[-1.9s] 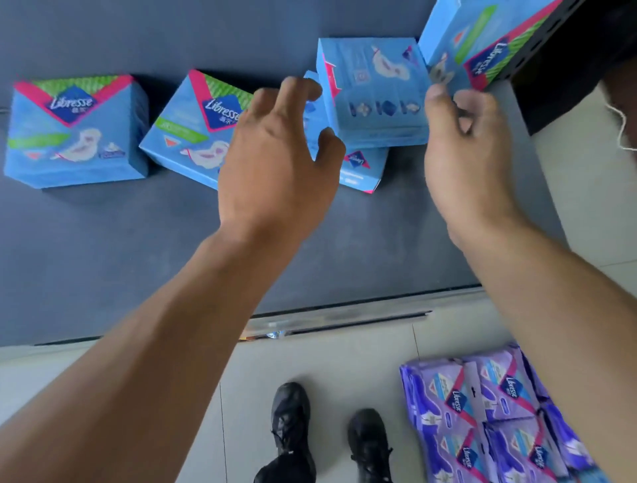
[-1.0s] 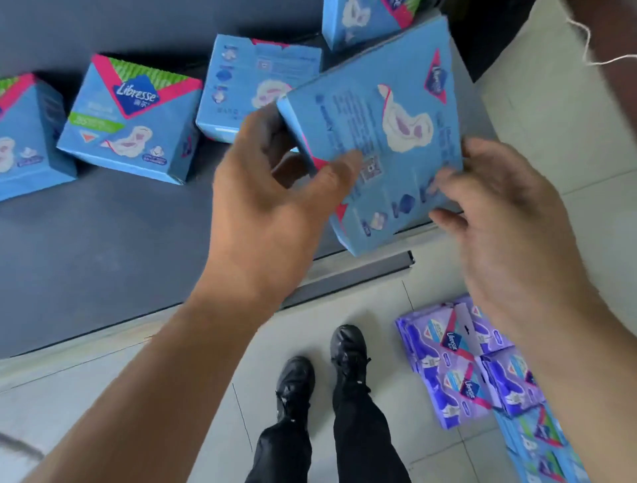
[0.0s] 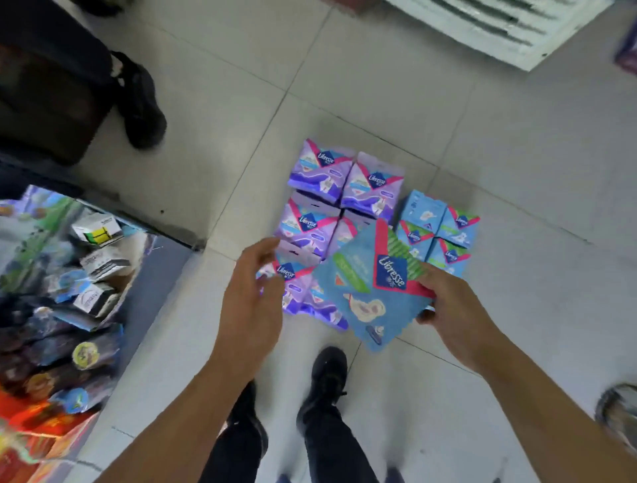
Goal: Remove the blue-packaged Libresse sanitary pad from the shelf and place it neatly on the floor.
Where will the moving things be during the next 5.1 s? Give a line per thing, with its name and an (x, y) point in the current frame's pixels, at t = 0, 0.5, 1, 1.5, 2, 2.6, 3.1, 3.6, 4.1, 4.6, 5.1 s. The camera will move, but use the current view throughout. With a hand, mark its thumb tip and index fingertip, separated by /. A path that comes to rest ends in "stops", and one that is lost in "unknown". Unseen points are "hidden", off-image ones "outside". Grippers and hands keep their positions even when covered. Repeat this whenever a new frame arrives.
blue Libresse pad pack: (376, 286) (425, 325) (447, 309) (422, 294) stops
blue Libresse pad pack: outside outside outside outside outside outside outside outside outside outside (420, 303)
left hand: (280, 278)/(290, 240) (423, 304)/(411, 292) (442, 298)/(435, 286) (422, 292)/(421, 283) (453, 261)/(447, 244) (108, 309)/(77, 261) outside outside outside outside (390, 303)/(376, 278)
right hand: (416, 269)/(395, 275) (460, 322)/(462, 316) (472, 308)/(477, 307) (449, 296)/(451, 297) (485, 278)/(482, 261) (153, 302)/(132, 243) outside outside outside outside (438, 298)/(437, 269)

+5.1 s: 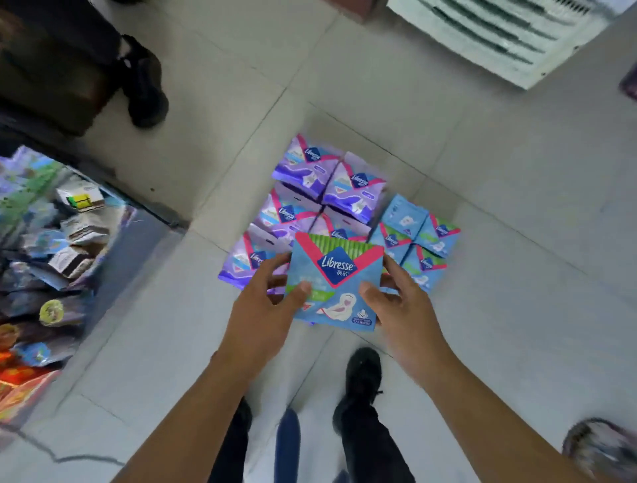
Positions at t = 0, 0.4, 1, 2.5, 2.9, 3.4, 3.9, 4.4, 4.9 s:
blue Libresse pad pack: (334, 282) (399, 327) (355, 313) (353, 307) stops
blue Libresse pad pack: outside outside outside outside outside outside outside outside (57, 260)
left hand: (309, 280)/(299, 254) (380, 320)/(385, 301) (347, 318)/(346, 310) (88, 300)/(80, 261) outside outside outside outside outside
right hand: (360, 282)/(365, 255) (415, 339)/(424, 330) (364, 330)/(363, 319) (165, 294)/(158, 252) outside outside outside outside (82, 226)/(93, 192)

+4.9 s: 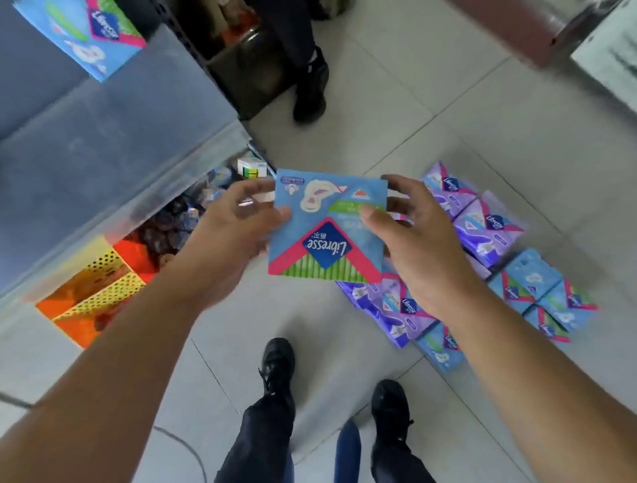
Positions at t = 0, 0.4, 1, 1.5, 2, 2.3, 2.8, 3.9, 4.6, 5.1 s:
blue Libresse pad pack: (328, 226) (425, 332) (449, 363) (451, 349) (441, 353) stops
blue Libresse pad pack: outside outside outside outside outside outside outside outside (235, 202) (442, 331)
left hand: (285, 208)/(280, 187) (409, 308)/(412, 291) (452, 355)/(449, 344) (446, 342)/(446, 332) (372, 264)/(369, 241) (201, 194)/(195, 172) outside outside (177, 218)/(191, 212) (419, 315)/(417, 296)
right hand: (367, 206)/(376, 181) (457, 338)/(470, 323) (470, 376)/(474, 372) (473, 374)/(477, 363) (406, 272)/(409, 247) (232, 195)/(234, 164) outside outside (243, 209)/(269, 192) (464, 354)/(474, 351)

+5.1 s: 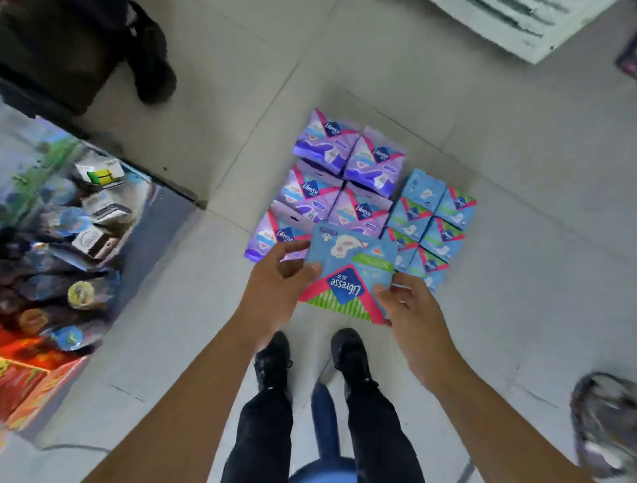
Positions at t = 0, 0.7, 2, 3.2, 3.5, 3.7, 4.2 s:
blue Libresse pad pack: (348, 273) (428, 323) hidden hidden hidden hidden hidden
blue Libresse pad pack: outside outside outside outside outside outside (315, 267)
left hand: (320, 267)/(314, 248) (408, 324)/(405, 315) (148, 198)/(137, 167) outside outside outside (272, 233)/(264, 214)
right hand: (373, 286)/(380, 279) (432, 333)/(435, 332) (181, 207)/(185, 170) outside outside outside (340, 264)/(349, 236)

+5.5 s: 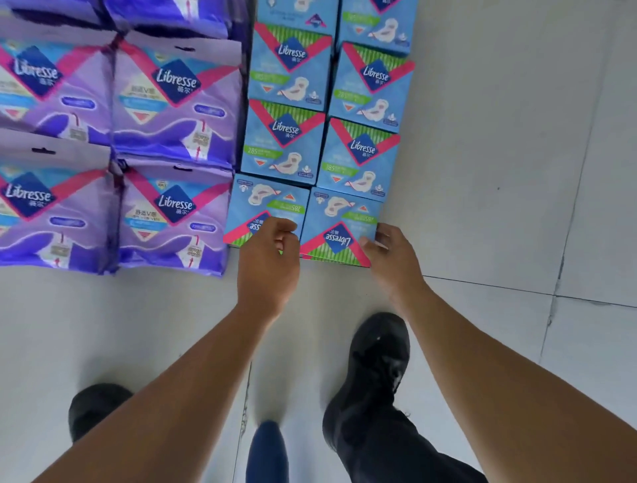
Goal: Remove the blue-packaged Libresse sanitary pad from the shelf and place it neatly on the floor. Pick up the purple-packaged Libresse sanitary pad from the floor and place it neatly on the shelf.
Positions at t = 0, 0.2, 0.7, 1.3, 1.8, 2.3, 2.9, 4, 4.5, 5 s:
purple Libresse pad pack: (52, 204) (52, 204) (52, 204) (52, 204) (57, 202) (71, 204) hidden hidden hidden hidden
left hand: (287, 233)/(293, 226) (267, 220)/(275, 214) (22, 221)/(37, 213) outside outside outside unknown
right hand: (362, 235)/(371, 230) (386, 198)/(390, 189) (132, 238)/(134, 215) outside (52, 225)/(97, 199) (55, 219)/(75, 200) unknown

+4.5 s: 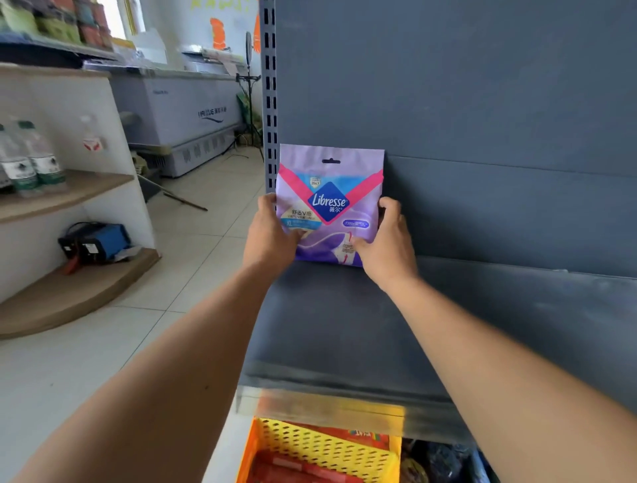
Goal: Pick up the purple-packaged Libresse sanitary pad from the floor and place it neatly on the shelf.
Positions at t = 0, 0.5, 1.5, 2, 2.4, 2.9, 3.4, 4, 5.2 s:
purple Libresse pad pack: (328, 205) (327, 203) (314, 200) stops
purple Libresse pad pack: outside outside outside outside outside outside outside (557, 266) (330, 214)
left hand: (306, 229)/(280, 200) (303, 233)/(281, 207) outside outside outside outside outside (491, 284)/(452, 241) (305, 240)/(282, 213)
right hand: (354, 236)/(375, 206) (351, 236)/(375, 215) outside outside outside outside outside outside (353, 248)/(372, 230)

